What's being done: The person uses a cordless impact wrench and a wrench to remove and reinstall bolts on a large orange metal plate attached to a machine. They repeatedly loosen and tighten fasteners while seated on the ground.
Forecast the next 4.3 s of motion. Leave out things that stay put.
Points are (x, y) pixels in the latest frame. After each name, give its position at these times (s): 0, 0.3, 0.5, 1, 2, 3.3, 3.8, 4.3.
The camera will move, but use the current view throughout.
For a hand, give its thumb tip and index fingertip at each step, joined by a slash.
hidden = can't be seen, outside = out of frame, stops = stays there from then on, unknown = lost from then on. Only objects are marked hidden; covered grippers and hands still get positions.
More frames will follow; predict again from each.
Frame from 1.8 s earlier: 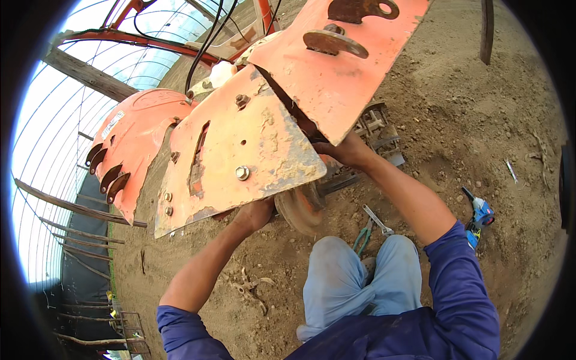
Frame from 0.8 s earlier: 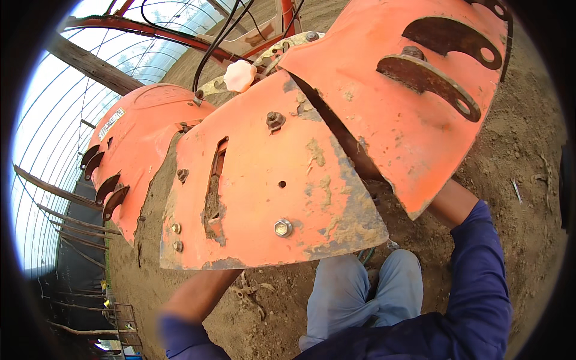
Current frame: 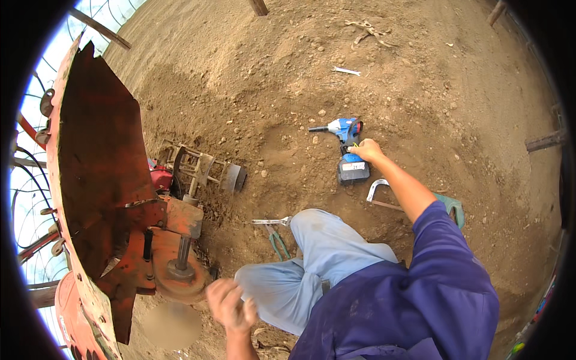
blue cordless impact wrench: (349, 147) (352, 148) (355, 169) (334, 206) (188, 216) (166, 196) (205, 239) (183, 260)
long black socket: (318, 130) (316, 131) (301, 150) hidden hidden (288, 174) stops
left hand: (251, 295)/(239, 286) (294, 209)/(283, 194) (309, 183)/(300, 160) (295, 196)/(289, 176) (176, 297)/(152, 298) (188, 290)/(182, 279) (183, 288)/(172, 272) (183, 278)/(176, 261)
right hand: (350, 151)/(363, 146) (346, 154)/(352, 147) (352, 179)/(350, 162) (321, 214)/(321, 206) (219, 195)/(213, 195) (200, 195)/(193, 201) (201, 195)/(198, 202) (184, 177)/(180, 178)

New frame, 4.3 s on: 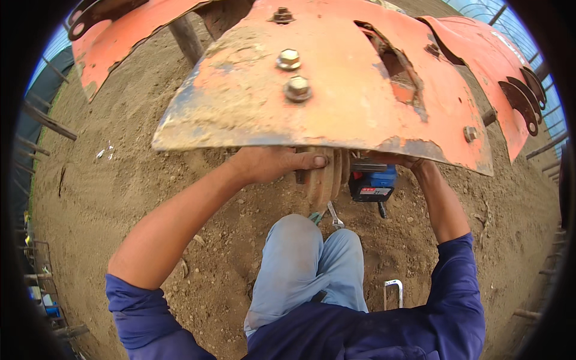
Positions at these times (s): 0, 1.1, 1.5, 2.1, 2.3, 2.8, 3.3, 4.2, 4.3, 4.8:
blue cordless impact wrench: (373, 175) (380, 169) (381, 164) (375, 168) (377, 176) (406, 170) (428, 239) (410, 258) stops
left hand: (317, 165)/(317, 144) (327, 165)/(314, 131) (328, 167)/(319, 130) (317, 164)/(313, 141) (319, 164)/(312, 138) (303, 158)/(284, 132) (272, 116)/(279, 130) (270, 124)/(270, 119) (271, 124)/(271, 119) (277, 118)/(282, 106)
right hand: (391, 130)/(382, 123) (393, 132)/(387, 124) (403, 126)/(394, 115) (395, 129)/(383, 113) (391, 133)/(376, 115) (404, 166)/(392, 147) (422, 234)/(430, 219) (371, 267)/(380, 261) (366, 267)/(371, 263) (367, 274)/(367, 271)

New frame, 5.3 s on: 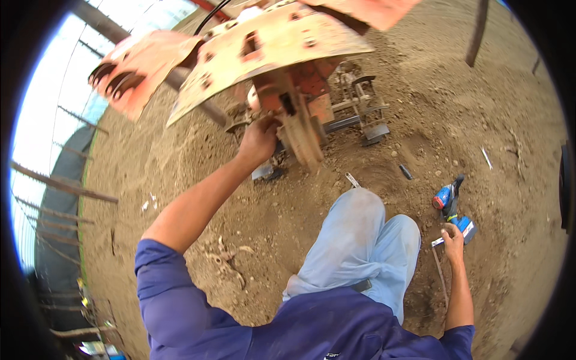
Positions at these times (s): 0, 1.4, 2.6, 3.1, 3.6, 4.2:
left hand: (273, 124)/(278, 121) (275, 136)/(279, 140) unknown
right hand: (443, 232)/(445, 225) (406, 194)/(405, 185) (368, 317)/(372, 317) (335, 357)/(344, 349) (372, 352)/(382, 346) (367, 330)/(381, 324)

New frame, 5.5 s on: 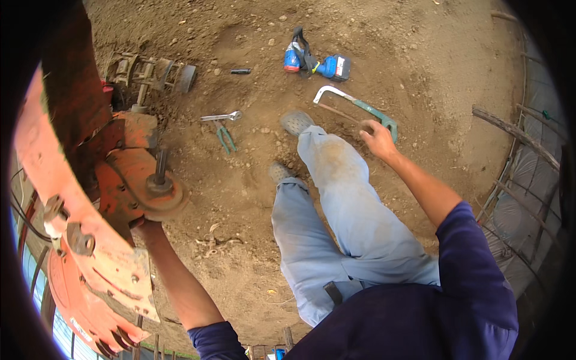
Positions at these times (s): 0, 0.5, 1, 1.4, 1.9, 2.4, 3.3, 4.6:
blue cordless impact wrench: (312, 63) (312, 63) (274, 32) (173, 103) (244, 57) (261, 48) stops
silver open-end wrench: outside outside outside outside outside outside (170, 151) (120, 228)
long black socket: hidden hidden (214, 29) (130, 147) (202, 71) (220, 58) stops
left hand: (117, 201)/(126, 184) (120, 217)/(122, 199) (120, 208)/(120, 197) (117, 196)/(117, 188) (115, 171)/(116, 166) (115, 166)/(116, 162) (115, 208)/(116, 200) (110, 210)/(117, 194)
right hand: (361, 133)/(362, 124) (324, 70)/(319, 57) (271, 39)/(270, 32) (174, 118)/(175, 109) (232, 63)/(235, 64) outside (178, 133)/(174, 122) (230, 109)/(216, 109)

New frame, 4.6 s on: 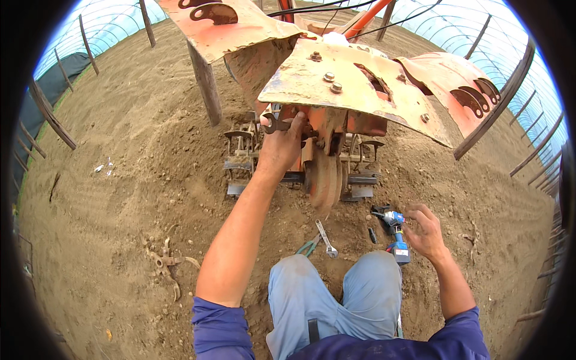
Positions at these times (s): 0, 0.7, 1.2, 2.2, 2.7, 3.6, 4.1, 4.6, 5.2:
blue cordless impact wrench: (397, 233) (397, 233) (393, 236) (381, 189) (367, 178) (364, 173) (364, 179) stops
silver open-end wrench: (281, 124) (303, 142) (300, 156) (299, 155) (303, 155) (309, 155) (310, 155) (303, 156) (291, 158)
long black socket: (377, 214) (377, 214) (370, 215) (328, 159) (322, 141) hidden hidden hidden hidden
left hand: (302, 117)/(297, 130) (312, 140)/(310, 129) (287, 154)/(291, 140) (286, 147)/(290, 147) (289, 148)/(293, 153) (293, 148)/(297, 154) (293, 148)/(296, 155) (290, 151)/(296, 152) (282, 151)/(288, 147)
right hand: (404, 227)/(406, 216) (408, 234)/(409, 226) (401, 229)/(407, 228) (377, 192)/(377, 183) (364, 171)/(363, 169) (355, 171)/(358, 164) (368, 174)/(357, 163) (366, 163)/(359, 160) (361, 168)/(358, 163)

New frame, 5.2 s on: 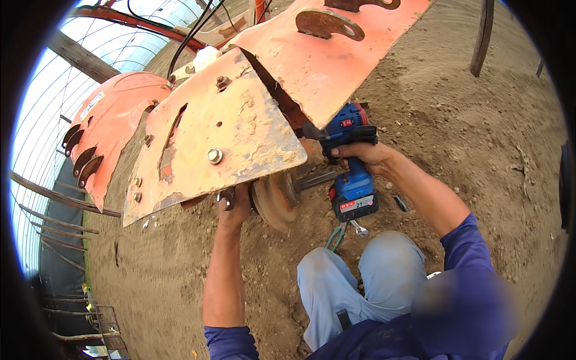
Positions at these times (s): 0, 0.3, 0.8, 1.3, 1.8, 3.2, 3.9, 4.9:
blue cordless impact wrench: (349, 160) (350, 157) (350, 158) (350, 158) (350, 158) (358, 150) (380, 128) (383, 131)
silver open-end wrench: (228, 195) (229, 196) (230, 195) (232, 192) (231, 189) (206, 169) (219, 336) (232, 313)
left hand: (242, 174)/(250, 165) (243, 173)/(250, 164) (246, 173)/(254, 165) (247, 172)/(252, 162) (244, 171)/(251, 171) (230, 147)/(228, 141) (225, 324)/(223, 324) (236, 305)/(238, 303)
right hand: (331, 153)/(329, 148) (332, 152)/(332, 150) (330, 152)/(330, 147) (330, 152)/(328, 145) (331, 152)/(330, 148) (345, 138)/(343, 133) (371, 111)/(363, 111) (371, 116)/(367, 115)

